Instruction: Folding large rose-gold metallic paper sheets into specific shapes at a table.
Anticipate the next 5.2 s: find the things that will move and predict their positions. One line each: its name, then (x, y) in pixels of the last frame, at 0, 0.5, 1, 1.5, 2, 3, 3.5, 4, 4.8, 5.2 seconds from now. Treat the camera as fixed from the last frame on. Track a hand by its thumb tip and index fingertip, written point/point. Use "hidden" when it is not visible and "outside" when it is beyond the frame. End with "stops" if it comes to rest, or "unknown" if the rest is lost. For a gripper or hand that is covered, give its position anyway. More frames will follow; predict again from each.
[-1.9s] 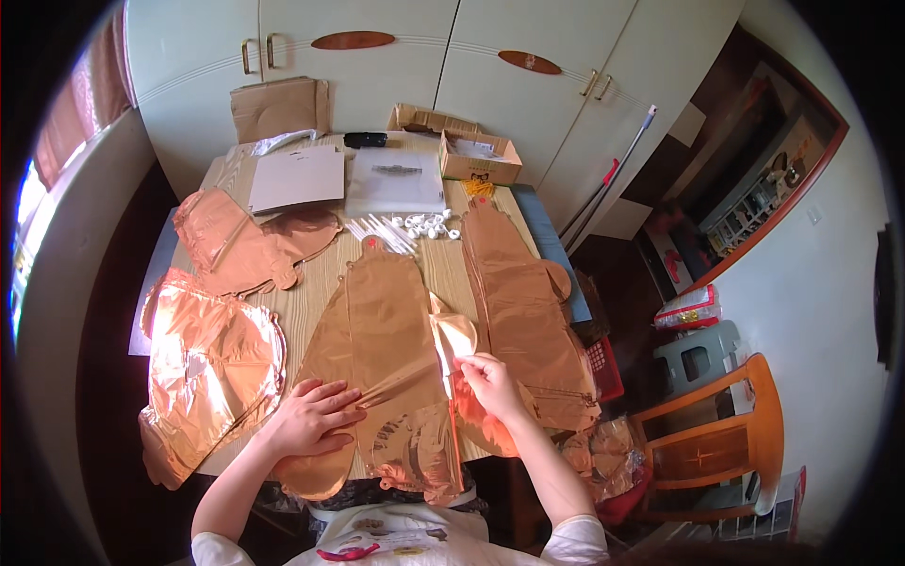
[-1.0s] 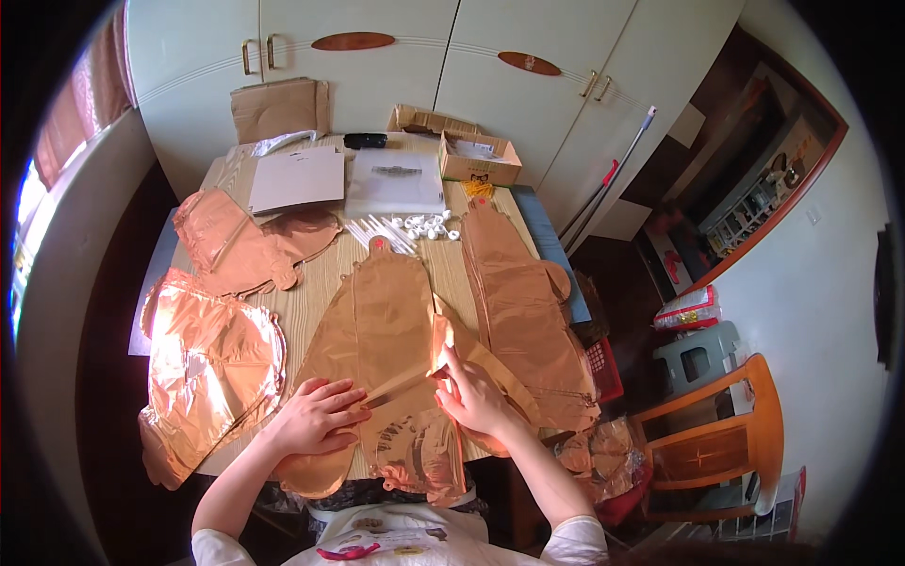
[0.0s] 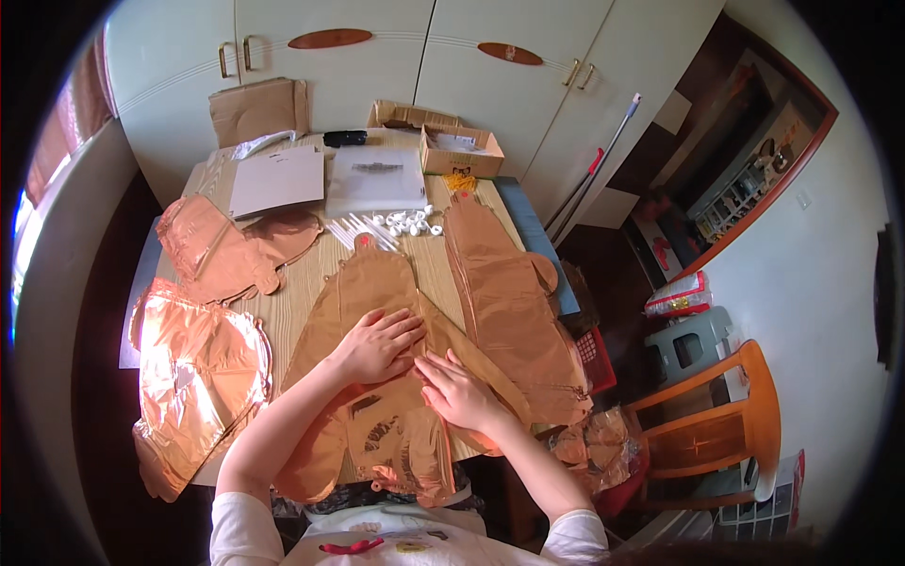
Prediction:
left hand: (412, 360)/(423, 325) (413, 393)/(423, 327) (416, 393)/(422, 326) unknown
right hand: (427, 389)/(421, 358) (437, 457)/(444, 423) (421, 460)/(433, 420) (423, 458)/(427, 423) (435, 440)/(429, 415) (431, 443)/(439, 388) (457, 463)/(439, 445) (447, 475)/(441, 470) (459, 429)/(456, 404) (499, 407)/(519, 381)

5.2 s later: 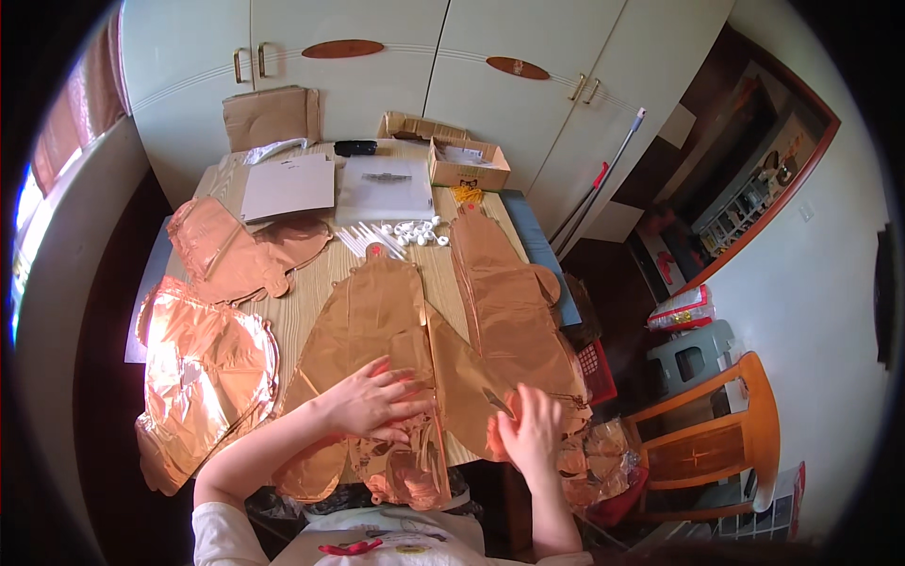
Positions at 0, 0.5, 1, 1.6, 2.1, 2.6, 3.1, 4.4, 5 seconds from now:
rose-gold foil balloon sheet: (389, 371) (391, 374) (377, 372) (376, 382) (373, 380) (387, 369) (393, 373) (378, 370) (378, 371)
left hand: (405, 440)/(432, 405) (367, 444)/(384, 400) (360, 431)/(371, 384) (360, 423)/(370, 381) (292, 496)/(295, 502) (414, 475)/(414, 463) (402, 430)/(400, 403) (357, 359)/(321, 307) (357, 361)/(323, 308)
right hand: (501, 413)/(521, 388) (481, 426)/(492, 396) (373, 455)/(364, 430) (418, 405)/(415, 365) (419, 407)/(405, 377) (422, 407)/(411, 372) (422, 414)/(407, 407) (388, 300)/(393, 279) (382, 306)/(383, 283)

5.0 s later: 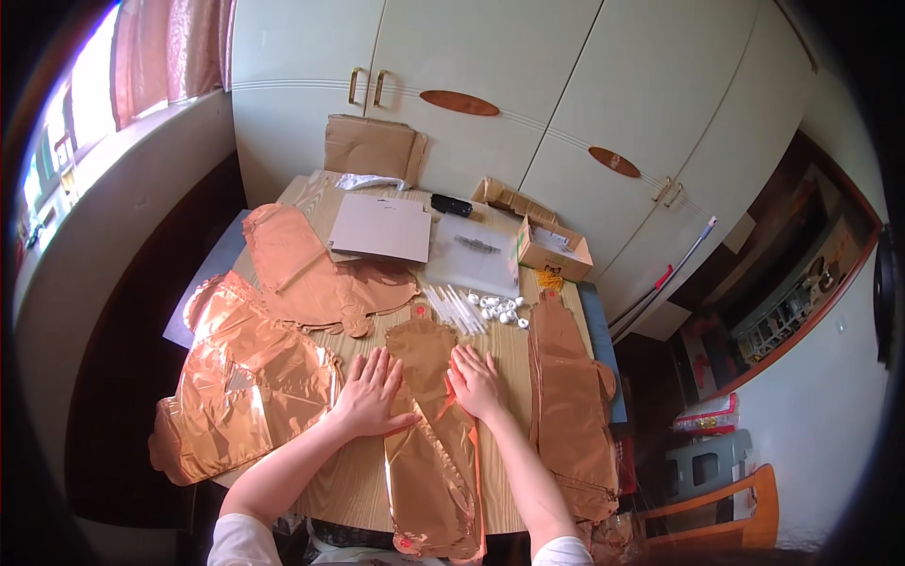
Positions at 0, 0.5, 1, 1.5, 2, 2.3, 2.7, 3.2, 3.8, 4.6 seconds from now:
right hand: (450, 370)/(454, 348) (468, 384)/(473, 360) (451, 439)/(451, 409) (447, 441)/(443, 412) (443, 447)/(439, 413) (446, 453)/(439, 413) (445, 455)/(440, 413) (448, 447)/(450, 410) (466, 422)/(465, 403) (460, 383)/(459, 357)

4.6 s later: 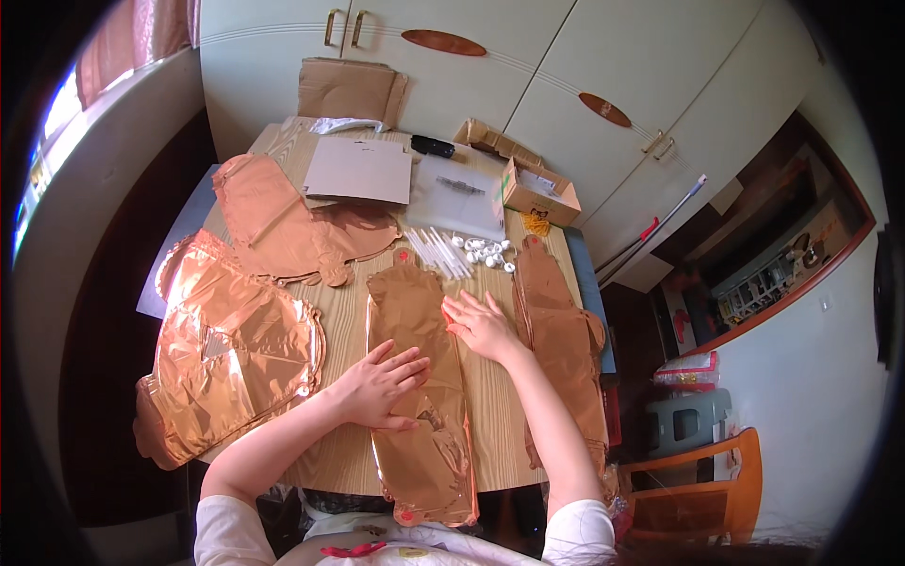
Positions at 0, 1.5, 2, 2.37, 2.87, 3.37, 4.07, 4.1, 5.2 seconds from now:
left hand: (415, 423)/(426, 368) (413, 424)/(422, 370) (410, 423)/(419, 371) (409, 425)/(419, 371) (410, 421)/(417, 369) (455, 435)/(456, 382) (451, 373)/(435, 315) (450, 373)/(434, 314) (400, 404)/(385, 340)
right hand: (446, 331)/(443, 304) (458, 411)/(448, 383) (462, 435)/(447, 412) (472, 446)/(454, 425) (480, 456)/(458, 438) (477, 455)/(458, 439) (480, 457)/(459, 442) (481, 458)/(460, 443) (411, 363)/(402, 341)

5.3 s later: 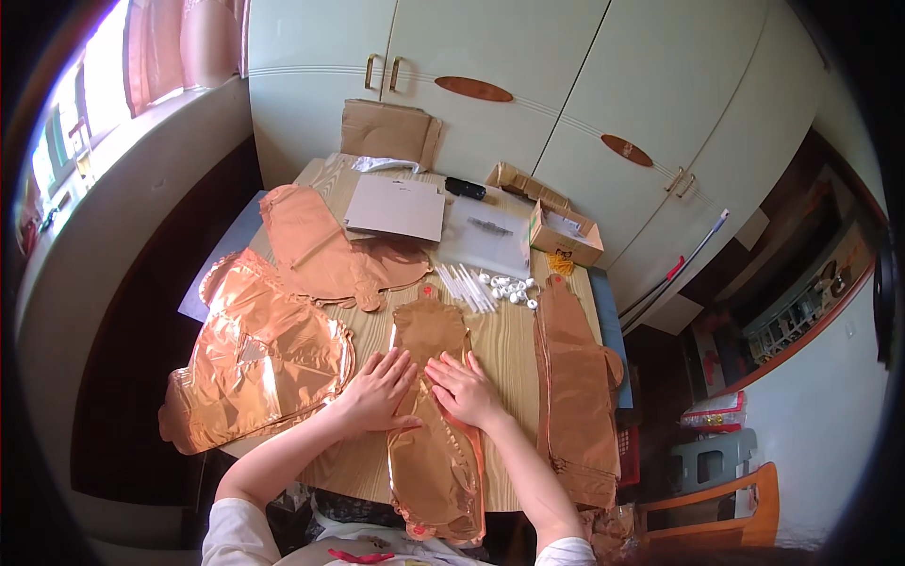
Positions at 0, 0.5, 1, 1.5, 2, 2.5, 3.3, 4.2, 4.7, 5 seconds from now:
left hand: (419, 422)/(411, 362) (416, 415)/(399, 343) (407, 411)/(393, 332) (409, 410)/(396, 331) unknown
right hand: (434, 388)/(427, 367) (434, 389)/(428, 368) (429, 395)/(427, 371) (408, 469)/(390, 445) (410, 488)/(386, 473) (428, 467)/(413, 437) (437, 456)/(422, 438) stops

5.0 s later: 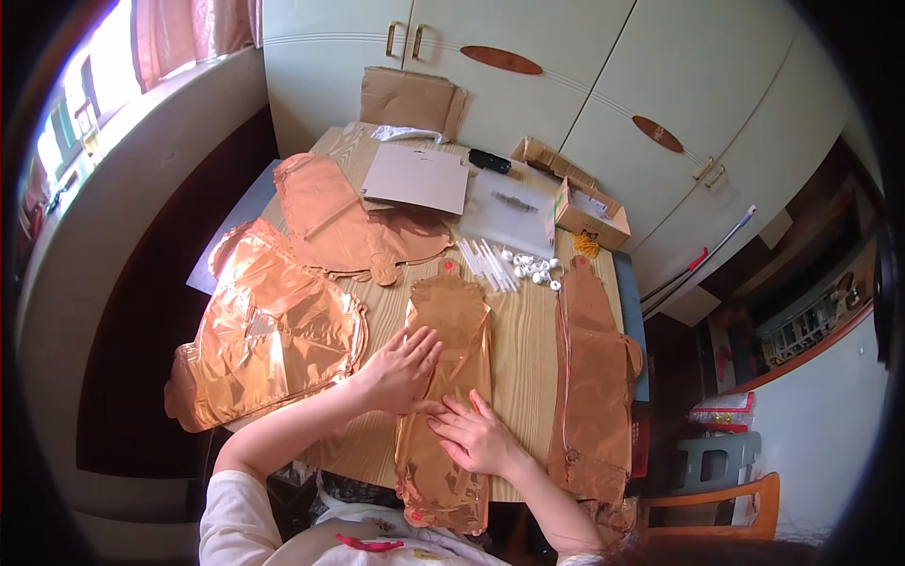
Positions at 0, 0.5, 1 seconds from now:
left hand: (436, 407)/(434, 339) (425, 289)/(421, 256) (461, 218)/(446, 203)

